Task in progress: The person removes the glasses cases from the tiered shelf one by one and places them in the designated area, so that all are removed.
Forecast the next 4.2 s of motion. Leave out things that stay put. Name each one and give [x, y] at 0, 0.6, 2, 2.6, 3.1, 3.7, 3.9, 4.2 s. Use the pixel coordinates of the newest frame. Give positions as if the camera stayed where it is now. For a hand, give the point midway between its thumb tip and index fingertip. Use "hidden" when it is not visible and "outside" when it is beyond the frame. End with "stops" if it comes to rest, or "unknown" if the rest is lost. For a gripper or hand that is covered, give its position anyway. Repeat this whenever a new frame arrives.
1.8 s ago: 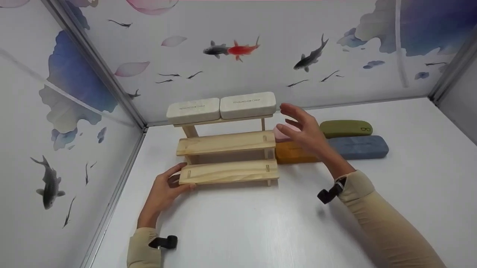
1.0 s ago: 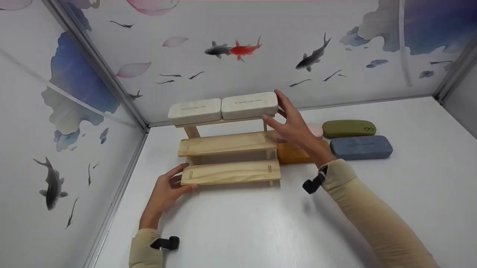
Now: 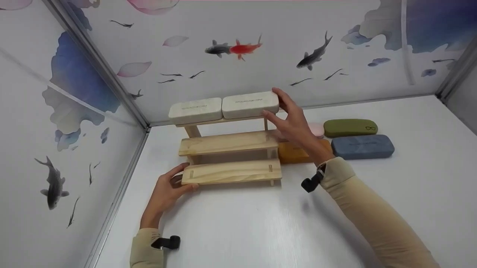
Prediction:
white glasses case: [250, 104] [253, 106] [281, 127] [297, 143] [313, 152] [316, 164] [315, 167] [314, 169]
right hand: [272, 103] [275, 104] [306, 125] [322, 139] [336, 149] [335, 157] [333, 159] [332, 164]

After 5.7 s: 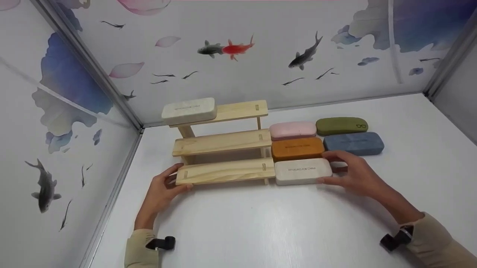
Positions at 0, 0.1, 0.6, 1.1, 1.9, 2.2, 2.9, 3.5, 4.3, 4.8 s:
white glasses case: [189, 111] [189, 111] [189, 111] [189, 111] [189, 111] [189, 111] [189, 111] [189, 110] [190, 112] [207, 111]
right hand: [322, 169] [322, 166] [309, 149] [279, 128] [235, 113] [225, 111] [213, 110] [209, 108] [209, 108] [225, 108]

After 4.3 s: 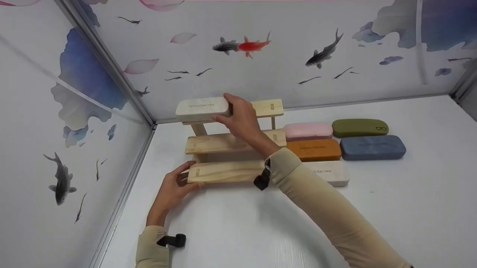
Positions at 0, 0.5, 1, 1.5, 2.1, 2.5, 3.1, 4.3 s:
white glasses case: [203, 109] [220, 109] [238, 121] [275, 132] [320, 143] [346, 158] [382, 167] [386, 173]
right hand: [223, 106] [239, 107] [261, 119] [298, 131] [344, 143] [371, 158] [406, 166] [407, 171]

